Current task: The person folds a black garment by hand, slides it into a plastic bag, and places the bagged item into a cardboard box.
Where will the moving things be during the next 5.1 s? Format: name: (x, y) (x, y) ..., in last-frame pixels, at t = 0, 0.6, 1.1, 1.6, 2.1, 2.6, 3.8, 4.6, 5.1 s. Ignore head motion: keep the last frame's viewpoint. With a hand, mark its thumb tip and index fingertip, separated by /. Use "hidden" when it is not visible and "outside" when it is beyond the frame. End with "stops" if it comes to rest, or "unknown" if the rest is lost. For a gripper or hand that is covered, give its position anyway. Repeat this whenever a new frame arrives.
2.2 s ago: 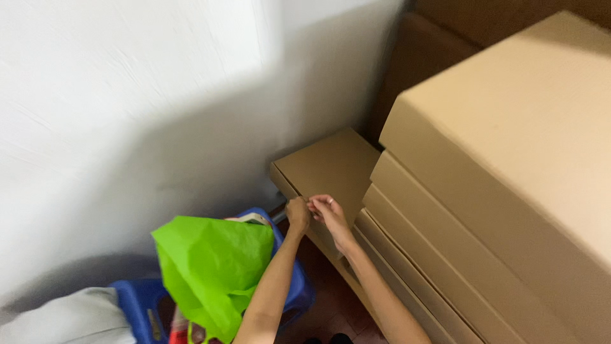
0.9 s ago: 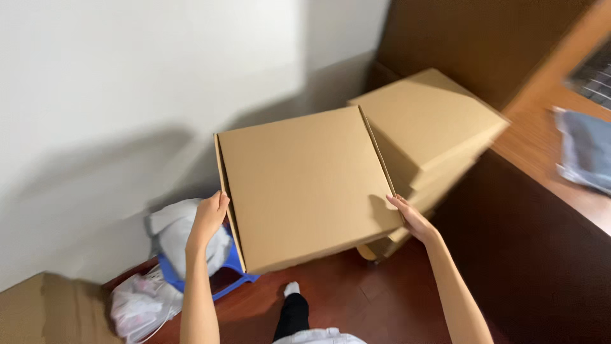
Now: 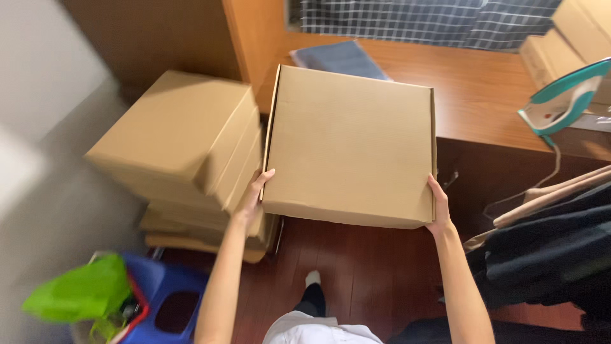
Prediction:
brown cardboard mailer box: (349, 145) (397, 105) (447, 92) (448, 78) (448, 79) (461, 68) (452, 70) stops
black garment in clear plastic bag: (339, 61) (339, 61) (339, 61) (339, 61) (339, 61) (339, 61) (339, 61) (339, 61) (332, 72)
left hand: (273, 169)/(271, 166) (335, 100)/(333, 113) (402, 79)/(393, 93) (402, 81)/(383, 96) (397, 64)/(392, 83) (393, 60)/(399, 72) (413, 34)/(413, 33) (338, 55)/(339, 56) (305, 86)/(299, 82)
right hand: (428, 173)/(416, 176) (458, 145)/(458, 147) (505, 117)/(496, 131) (498, 90)/(496, 110) (512, 120)/(504, 130) (541, 69)/(530, 69) (517, 45)/(519, 44) (412, 40)/(410, 41) (362, 72)/(363, 88)

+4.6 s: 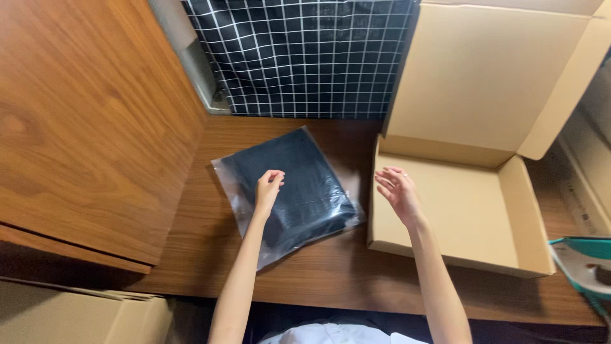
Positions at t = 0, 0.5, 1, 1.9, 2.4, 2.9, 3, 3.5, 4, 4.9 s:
black garment in clear plastic bag: (288, 194) (282, 188) (275, 185) (297, 187) (402, 192) (443, 195) (439, 196) (436, 201) (443, 204) (431, 205)
left hand: (282, 176)/(284, 174) (247, 198)/(239, 192) (222, 182)/(217, 183) (254, 182)/(260, 184) (331, 173)/(339, 171) (401, 167)/(401, 164) (394, 169)/(392, 165) (382, 183)/(372, 171) (431, 233)/(417, 189) (430, 173)/(422, 158)
right hand: (389, 171)/(386, 168) (320, 204)/(326, 214) (300, 194)/(324, 206) (322, 183)/(324, 187) (489, 198)/(481, 190) (501, 193)/(494, 188) (495, 196)/(491, 190) (475, 207)/(484, 202) (465, 243)/(481, 200) (444, 180)/(456, 163)

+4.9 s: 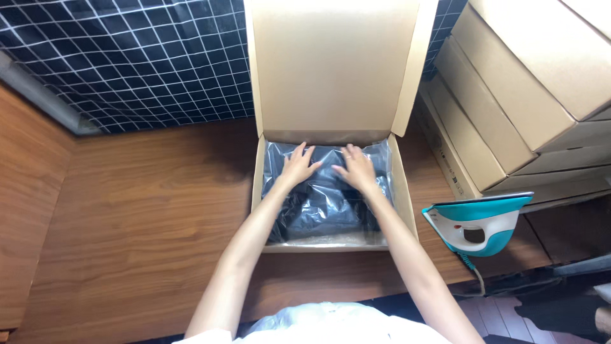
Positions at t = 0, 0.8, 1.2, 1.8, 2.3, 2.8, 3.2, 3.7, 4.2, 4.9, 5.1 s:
brown cardboard mailer box: (331, 177) (331, 177) (331, 177) (332, 176) (343, 192) (291, 210) (236, 197) (218, 199) (233, 195) (228, 193) (222, 195)
black garment in clear plastic bag: (327, 193) (328, 191) (331, 192) (329, 197) (337, 240) hidden hidden hidden hidden hidden hidden
left hand: (321, 162)/(313, 147) (307, 171)/(290, 158) (303, 221)/(295, 176) (259, 132)/(260, 140) (232, 157)/(256, 158) (227, 198)/(217, 180) (173, 197)/(171, 185) (163, 211)/(154, 194) (163, 228)/(162, 231) (155, 230)/(156, 245) (147, 229)/(151, 248)
right hand: (333, 167)/(342, 148) (346, 185)/(360, 162) (362, 216)/(367, 181) (399, 135)/(405, 141) (434, 173)/(417, 164) (360, 209)/(366, 175) (304, 188)/(303, 169) (299, 207)/(306, 190) (314, 206)/(321, 214) (309, 208)/(325, 219) (304, 210)/(323, 222)

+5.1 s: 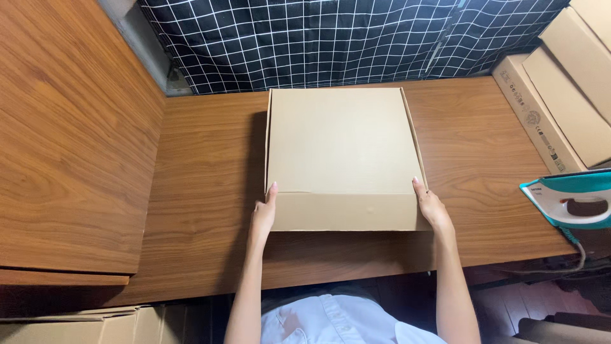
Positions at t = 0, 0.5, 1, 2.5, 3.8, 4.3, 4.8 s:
brown cardboard mailer box: (343, 156) (342, 155) (343, 153) (351, 165) outside outside outside
left hand: (276, 183)/(261, 205) (275, 185)/(263, 204) (294, 203)/(278, 176) (293, 195)/(282, 197) outside outside outside
right hand: (413, 178)/(420, 193) (416, 178)/(422, 194) (394, 209)/(412, 175) (430, 182)/(425, 187) outside outside/(93, 331) outside/(18, 331)

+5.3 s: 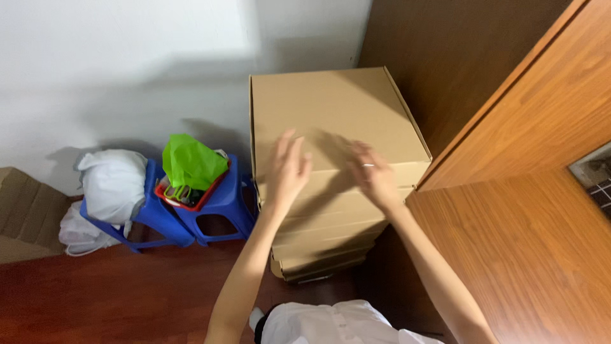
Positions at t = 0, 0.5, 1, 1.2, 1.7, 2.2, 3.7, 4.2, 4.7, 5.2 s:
brown cardboard mailer box: (334, 127) (334, 127) (334, 127) (334, 127) (334, 127) (334, 127) (324, 144) (335, 183) (462, 313) outside
left hand: (306, 152)/(303, 138) (287, 168)/(286, 156) (370, 195)/(376, 188) (434, 218)/(442, 211) outside (473, 293)/(477, 291) (260, 161)/(254, 183) (255, 168)/(254, 177) (366, 244)/(354, 245) outside
right hand: (349, 164)/(349, 152) (390, 173)/(393, 156) (474, 255)/(472, 246) (530, 332)/(528, 318) outside outside (368, 169)/(387, 203) (384, 222)/(392, 237) outside outside

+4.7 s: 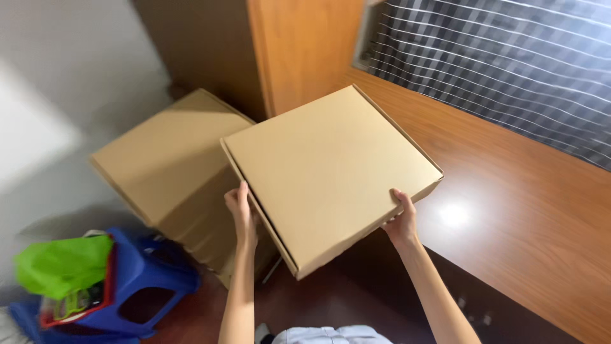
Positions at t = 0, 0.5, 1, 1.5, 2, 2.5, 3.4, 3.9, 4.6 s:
brown cardboard mailer box: (331, 177) (476, 195) (465, 159) (456, 171) (466, 168) (472, 160) (468, 141) (451, 153) (451, 153)
black garment in clear plastic bag: hidden hidden hidden hidden hidden (425, 199) (425, 199) (427, 193) (415, 184)
left hand: (244, 182)/(243, 194) (408, 190)/(401, 198) (386, 150)/(378, 161) (383, 173)/(367, 177) (371, 159)/(377, 166) (383, 150)/(394, 159) (419, 81)/(419, 77) (422, 146)/(403, 129) (444, 146)/(442, 149)
right hand: (397, 190)/(395, 196) (507, 229)/(507, 255) (511, 207)/(477, 227) (488, 237)/(466, 244) (535, 245)/(521, 247) (568, 220)/(558, 214) (570, 141)/(572, 138) (481, 177)/(516, 180) (462, 161)/(483, 149)

